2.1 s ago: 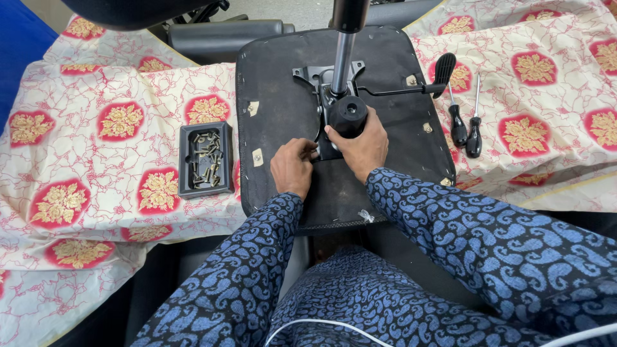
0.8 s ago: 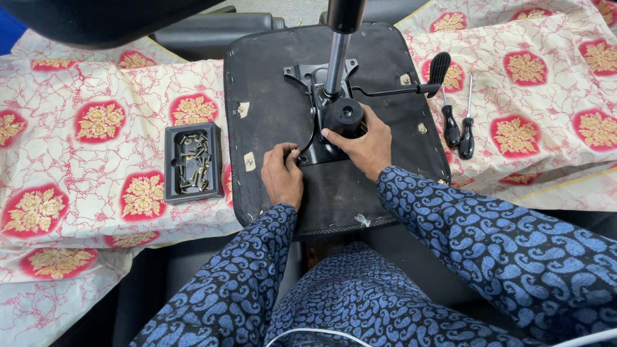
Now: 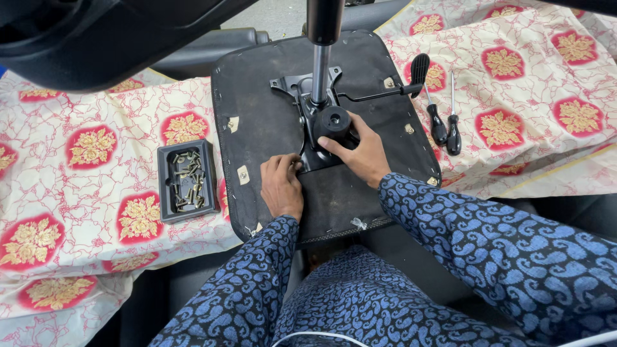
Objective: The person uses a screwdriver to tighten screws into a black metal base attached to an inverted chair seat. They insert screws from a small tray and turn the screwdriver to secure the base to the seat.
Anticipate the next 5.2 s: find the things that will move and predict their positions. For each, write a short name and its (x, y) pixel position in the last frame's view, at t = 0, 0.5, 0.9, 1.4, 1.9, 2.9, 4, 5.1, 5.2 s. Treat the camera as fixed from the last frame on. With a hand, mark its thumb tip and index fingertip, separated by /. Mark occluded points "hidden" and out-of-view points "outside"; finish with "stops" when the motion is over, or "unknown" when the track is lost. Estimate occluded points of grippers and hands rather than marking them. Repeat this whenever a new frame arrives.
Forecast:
short black-handled screwdriver: (435, 117) (432, 115) (433, 118) (462, 109) (328, 128) (296, 133) stops
left hand: (297, 162)/(297, 159) (296, 168)/(294, 165) stops
right hand: (322, 142)/(337, 114) (430, 130)/(442, 122) (431, 136)/(439, 129) (464, 104)/(484, 94) (330, 105)/(338, 80) (281, 125)/(275, 100) (285, 119)/(277, 91) (277, 131)/(271, 101) (277, 128)/(276, 98)

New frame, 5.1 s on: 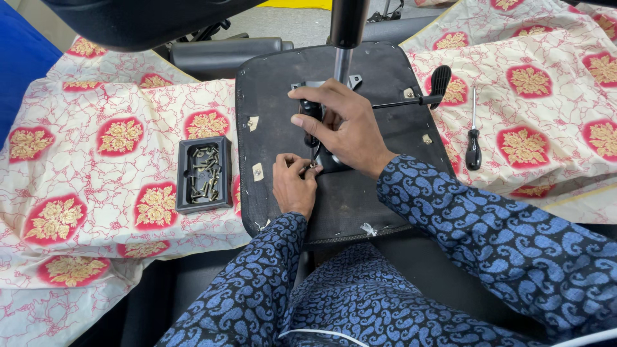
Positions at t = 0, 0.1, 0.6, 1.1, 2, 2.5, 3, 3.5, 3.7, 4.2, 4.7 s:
short black-handled screwdriver: (312, 127) (316, 127) (319, 128) (440, 91) (447, 130) stops
long black-handled screwdriver: (473, 131) (473, 131) (473, 131) (474, 132) (474, 132) (489, 126) (426, 113) (358, 113) (341, 111) (322, 110) (324, 111)
right hand: (296, 122)/(293, 93) (297, 120)/(297, 91) (305, 110)/(302, 91) (489, 86)/(481, 89) (465, 150)/(480, 142) (489, 135)/(485, 148) (454, 136)/(445, 125) (382, 76)/(404, 48) (346, 75)/(370, 33) (320, 96)/(327, 32) (317, 90)/(330, 37)

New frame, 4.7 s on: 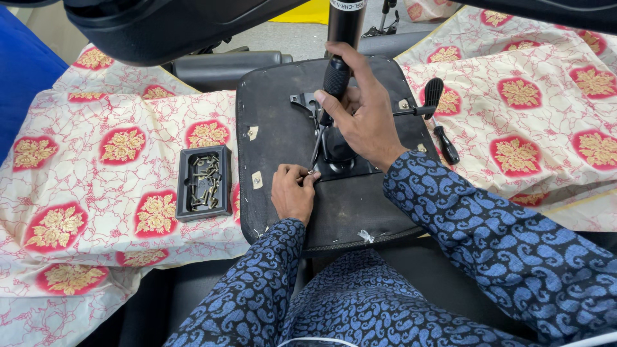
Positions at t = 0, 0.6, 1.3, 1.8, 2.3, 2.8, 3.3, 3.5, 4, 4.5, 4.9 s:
long black-handled screwdriver: (326, 117) (322, 118) (317, 120) (314, 119) (316, 117) (317, 117) (315, 116) (311, 116) (313, 117) (317, 117) (318, 119)
left hand: (316, 173)/(308, 178) (319, 172)/(309, 171) (317, 170)/(309, 168) (317, 169)/(309, 168) (315, 170)/(309, 166) (315, 171)/(308, 170) (314, 170)/(308, 167) (313, 171)/(308, 165) (312, 171)/(307, 169) stops
right hand: (319, 98)/(332, 48) (311, 102)/(322, 56) (304, 105)/(310, 60) (302, 103)/(302, 59) (307, 94)/(306, 53) (310, 81)/(306, 45) (304, 83)/(300, 39) (299, 85)/(297, 37) (297, 86)/(295, 48) (309, 88)/(309, 41) (307, 94)/(307, 48)

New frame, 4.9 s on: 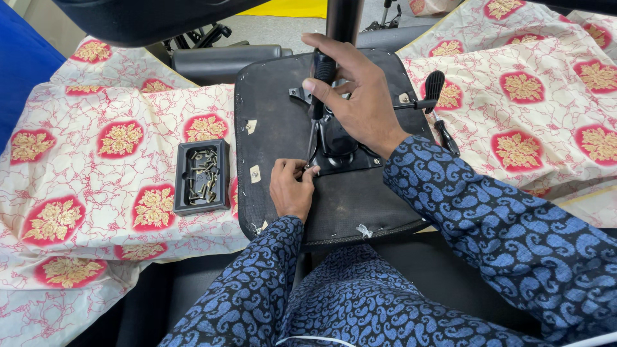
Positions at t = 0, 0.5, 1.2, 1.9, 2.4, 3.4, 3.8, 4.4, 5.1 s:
long black-handled screwdriver: (316, 112) (313, 113) (309, 113) (308, 114) (310, 116) (305, 121) (314, 118) (310, 121) (308, 121)
right hand: (305, 87)/(306, 38) (298, 93)/(294, 41) (303, 94)/(287, 34) (299, 77)/(284, 43) (303, 85)/(287, 53) (290, 95)/(280, 64) (300, 98)/(297, 43) (306, 100)/(296, 50) (300, 96)/(289, 56)

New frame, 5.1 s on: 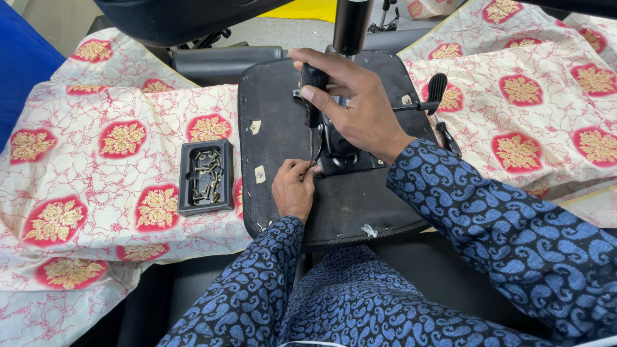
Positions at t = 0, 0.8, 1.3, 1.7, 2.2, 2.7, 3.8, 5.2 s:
right hand: (305, 95)/(295, 55) (307, 88)/(300, 50) (311, 86)/(301, 47) (308, 87)/(299, 46) (306, 81)/(296, 47) (314, 66)/(298, 41) (300, 73)/(296, 49) (300, 77)/(289, 47)

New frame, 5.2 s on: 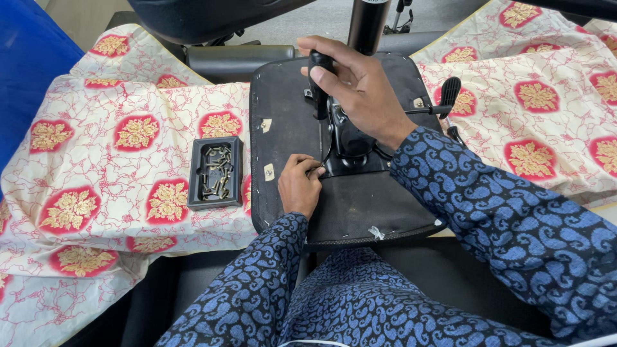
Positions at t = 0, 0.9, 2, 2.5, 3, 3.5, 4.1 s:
right hand: (314, 76)/(304, 46) (317, 77)/(316, 47) (329, 72)/(325, 39) (333, 74)/(325, 41) (332, 65)/(323, 34) (335, 68)/(323, 34) (328, 68)/(321, 40)

